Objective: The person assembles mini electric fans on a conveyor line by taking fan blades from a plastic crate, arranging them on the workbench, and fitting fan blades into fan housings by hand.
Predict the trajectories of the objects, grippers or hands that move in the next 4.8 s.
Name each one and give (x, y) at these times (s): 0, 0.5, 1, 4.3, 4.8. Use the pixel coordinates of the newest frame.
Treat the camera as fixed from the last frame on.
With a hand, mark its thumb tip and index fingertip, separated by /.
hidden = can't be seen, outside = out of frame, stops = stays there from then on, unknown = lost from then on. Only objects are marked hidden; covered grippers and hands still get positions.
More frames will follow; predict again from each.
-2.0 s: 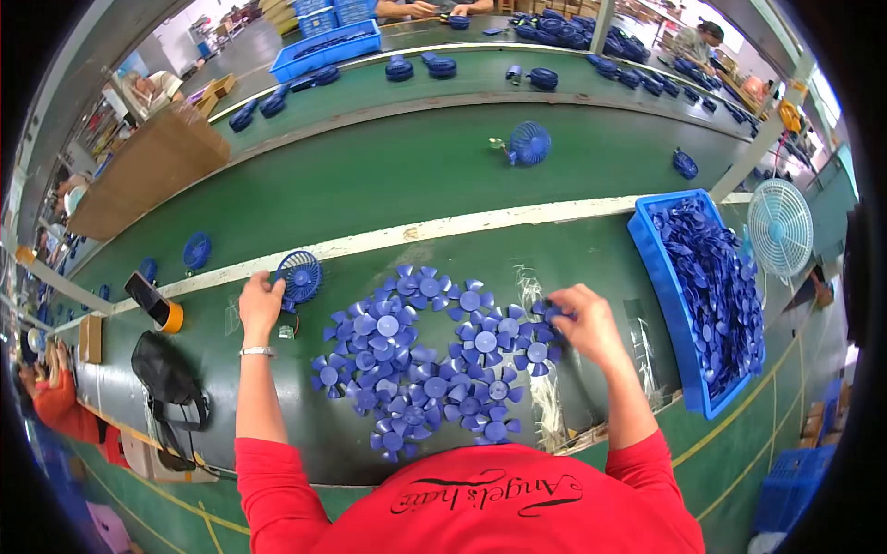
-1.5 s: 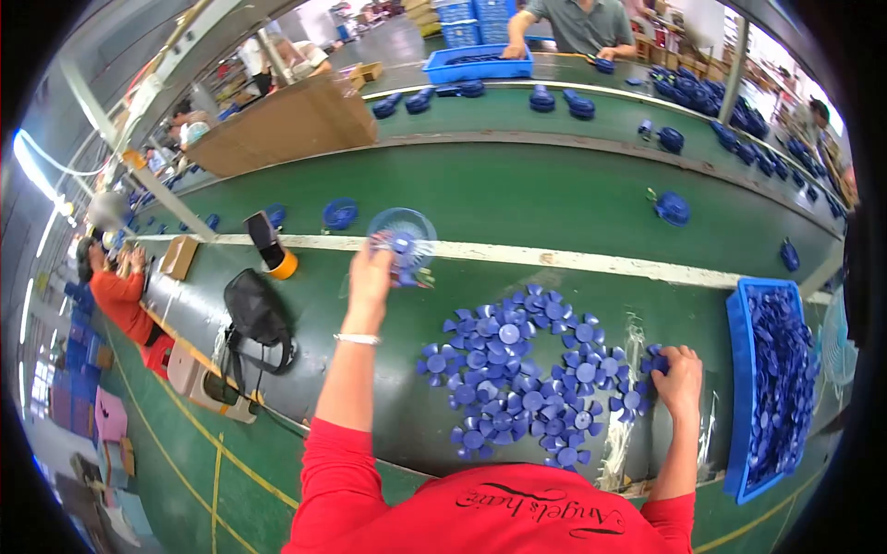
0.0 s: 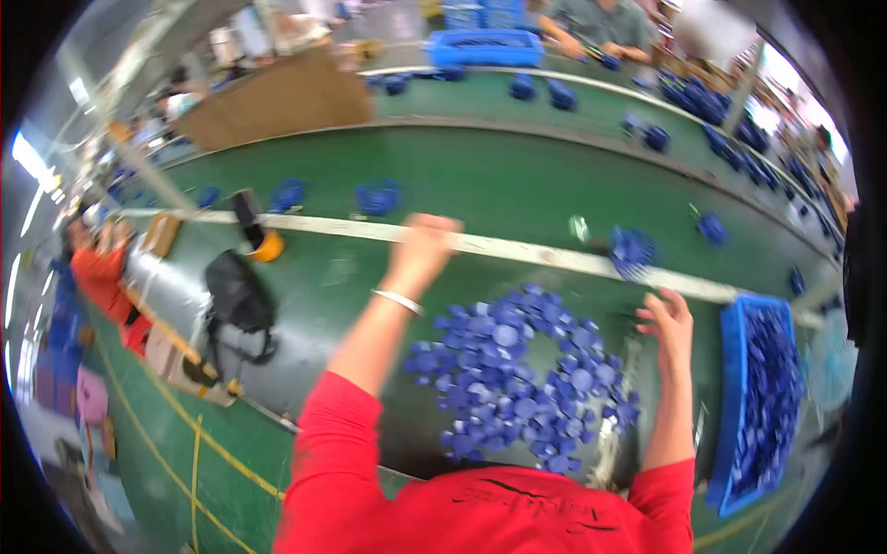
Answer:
blue fan housing: (632, 252) (801, 266) stops
blue fan housing: (377, 198) (419, 199) (593, 311) (769, 260) (769, 260)
blue fan blade: (624, 409) (627, 404) (612, 366) hidden hidden
left hand: (450, 230)/(442, 238) (392, 206)/(391, 213) (506, 281)/(518, 281) unknown
right hand: (653, 295)/(655, 290) (627, 416)/(631, 394) (608, 383)/(626, 354) unknown

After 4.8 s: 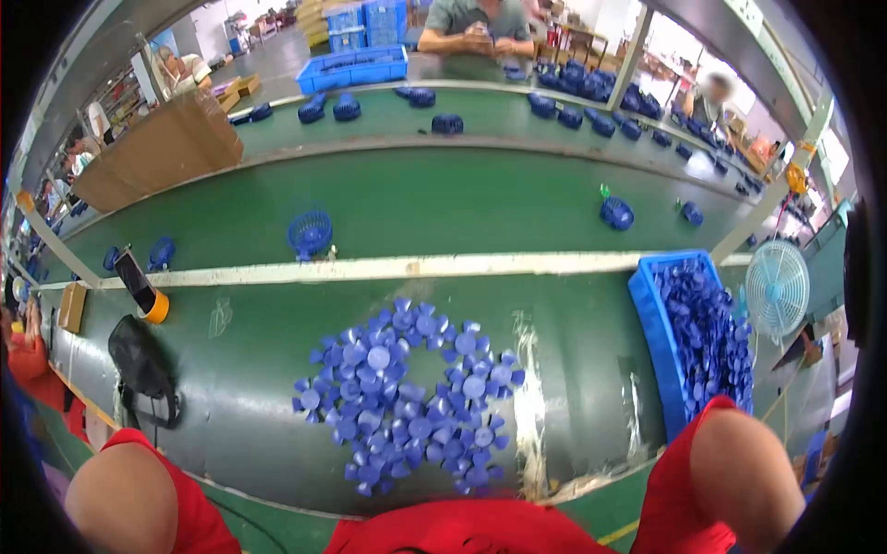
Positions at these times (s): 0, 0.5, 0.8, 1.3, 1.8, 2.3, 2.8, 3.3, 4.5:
blue fan housing: (310, 233) (310, 233) (310, 233) (369, 229) (357, 237) (411, 381) (427, 399) (418, 390) (521, 245)
blue fan housing: (162, 252) (162, 252) (162, 252) (162, 252) (162, 252) (162, 252) (162, 252) (162, 252) (271, 232)
blue fan blade: (502, 375) (502, 375) (502, 375) (502, 375) (505, 372) (440, 377) (442, 380) (428, 384) hidden

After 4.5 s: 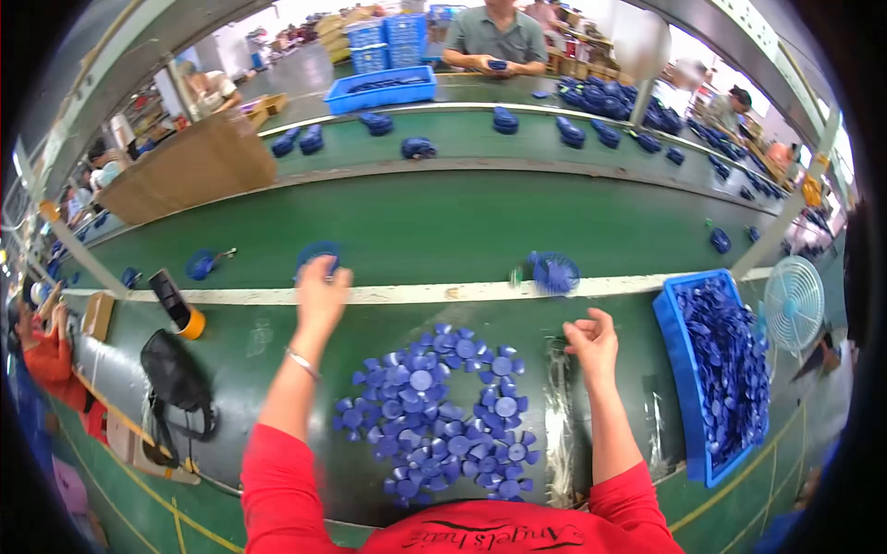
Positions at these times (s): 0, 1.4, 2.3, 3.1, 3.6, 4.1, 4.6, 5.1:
blue fan housing: (554, 273) (588, 297) stops
blue fan housing: (319, 262) (402, 455) (515, 324) (641, 260) stops
blue fan housing: (201, 265) (201, 265) (201, 265) (201, 265) (201, 265) (201, 265) (201, 265) (330, 256)
blue fan blade: hidden hidden hidden (498, 400) (505, 396) (528, 384) (529, 382) (535, 380)
left hand: (345, 275)/(331, 262) (448, 405)/(433, 376) (438, 371)/(415, 331) (446, 457)/(441, 416) (424, 452)/(412, 417) (407, 478)/(405, 458) (328, 284)/(315, 283) (329, 257)/(323, 258)
right hand: (563, 331)/(577, 315) (462, 425)/(458, 398) (521, 337)/(541, 316) (510, 417)/(503, 391) (516, 409)/(515, 385) (529, 392)/(537, 372) (527, 394)/(536, 375) (531, 389)/(540, 369)

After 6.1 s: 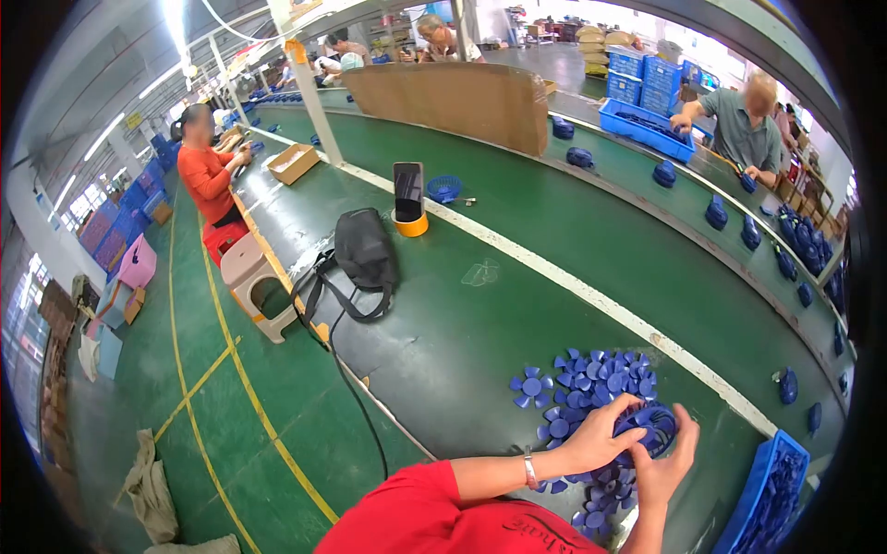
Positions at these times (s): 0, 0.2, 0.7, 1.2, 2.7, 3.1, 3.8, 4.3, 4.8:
blue fan housing: (646, 429) (631, 441) (720, 370) (816, 428) stops
pile of blue fan blades: (589, 422) (589, 422) (589, 422) (589, 422) (589, 422) (589, 422) (612, 427) stops
left hand: (641, 431)/(640, 405) (632, 444)/(635, 416) (631, 369)/(631, 340) (530, 344)/(531, 323) (587, 441)/(592, 429) (523, 394)/(525, 378) (576, 463)/(595, 430) (627, 398)/(636, 376) (572, 362)/(569, 348)
right hand: (638, 440)/(676, 413) (621, 448)/(647, 436) (721, 398)/(720, 396) (667, 445)/(665, 452) (620, 504)/(624, 500) (659, 489)/(657, 489) (659, 459)/(667, 441) (634, 437)/(637, 432) (674, 443)/(677, 436)

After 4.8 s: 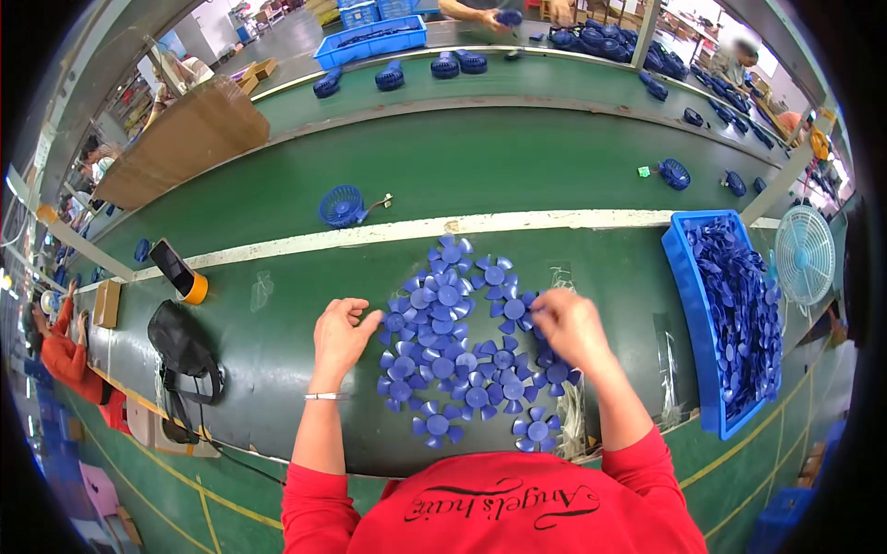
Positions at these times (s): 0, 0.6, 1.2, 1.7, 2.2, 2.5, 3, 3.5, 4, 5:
blue fan housing: (341, 206) (341, 206) (341, 206) (341, 206) (341, 206) (341, 206) (508, 170) (507, 149) (330, 344) (405, 405)
blue fan blade: hidden hidden hidden hidden hidden hidden (522, 289) (515, 288) (493, 309) (474, 355)
left hand: (373, 314)/(363, 303) (358, 328)/(352, 314) (437, 432)/(420, 375) (432, 398)/(424, 369) (407, 293)/(402, 275) (406, 306)/(408, 304) (462, 195)/(445, 193) (420, 185)/(425, 184) (367, 298)/(390, 282) (469, 362)/(452, 334)
right hand: (541, 315)/(540, 305) (511, 361)/(505, 337) (522, 438)/(523, 393) (494, 370)/(496, 345) (469, 336)/(476, 306) (487, 336)/(486, 323) (522, 302)/(524, 286) (524, 305)/(520, 293) (492, 333)/(498, 297) (464, 369)/(488, 342)

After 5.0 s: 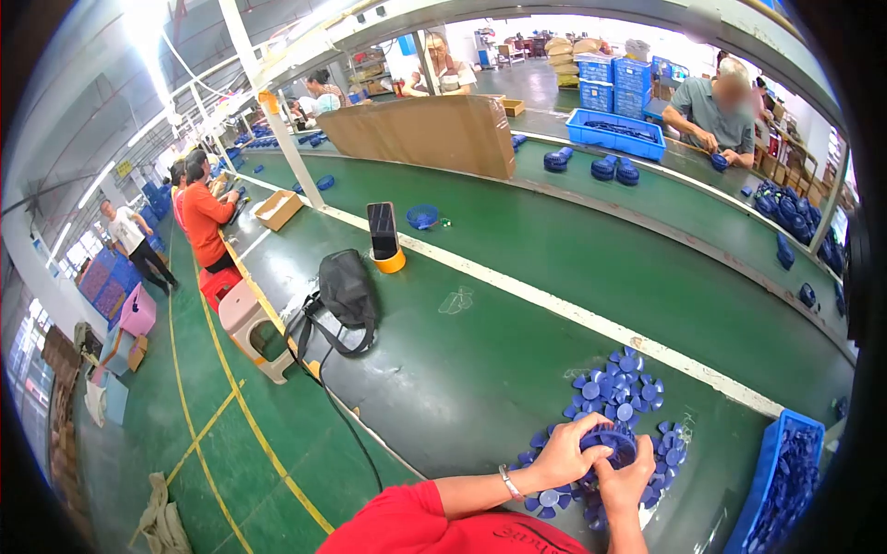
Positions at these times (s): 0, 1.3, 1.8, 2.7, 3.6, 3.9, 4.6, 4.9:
blue fan housing: (607, 449) (782, 351) stops
blue fan housing: (423, 216) (423, 216) (423, 216) (423, 216) (423, 216) (423, 216) (627, 320) (666, 423)
blue fan blade: hidden hidden hidden hidden (663, 386) (685, 410) (675, 376) (671, 404)
pile of blue fan blades: (607, 436) (607, 436) (607, 436) (593, 443) (587, 451) stops
black shoulder bag: (346, 288) (348, 288) (356, 299) stops
left hand: (608, 450)/(608, 424) (375, 326)/(368, 324) (395, 338)/(383, 330) (578, 358)/(582, 354) (554, 336)/(558, 338) (522, 264)/(508, 263) (625, 318)/(621, 316) (653, 395)/(648, 370)
right hand: (596, 454)/(625, 443) (710, 431)/(712, 426) (709, 430)/(710, 426) (677, 409)/(678, 403) (662, 399)/(673, 383) (680, 424)/(692, 412) (668, 391)/(687, 368) (655, 417)/(673, 394)

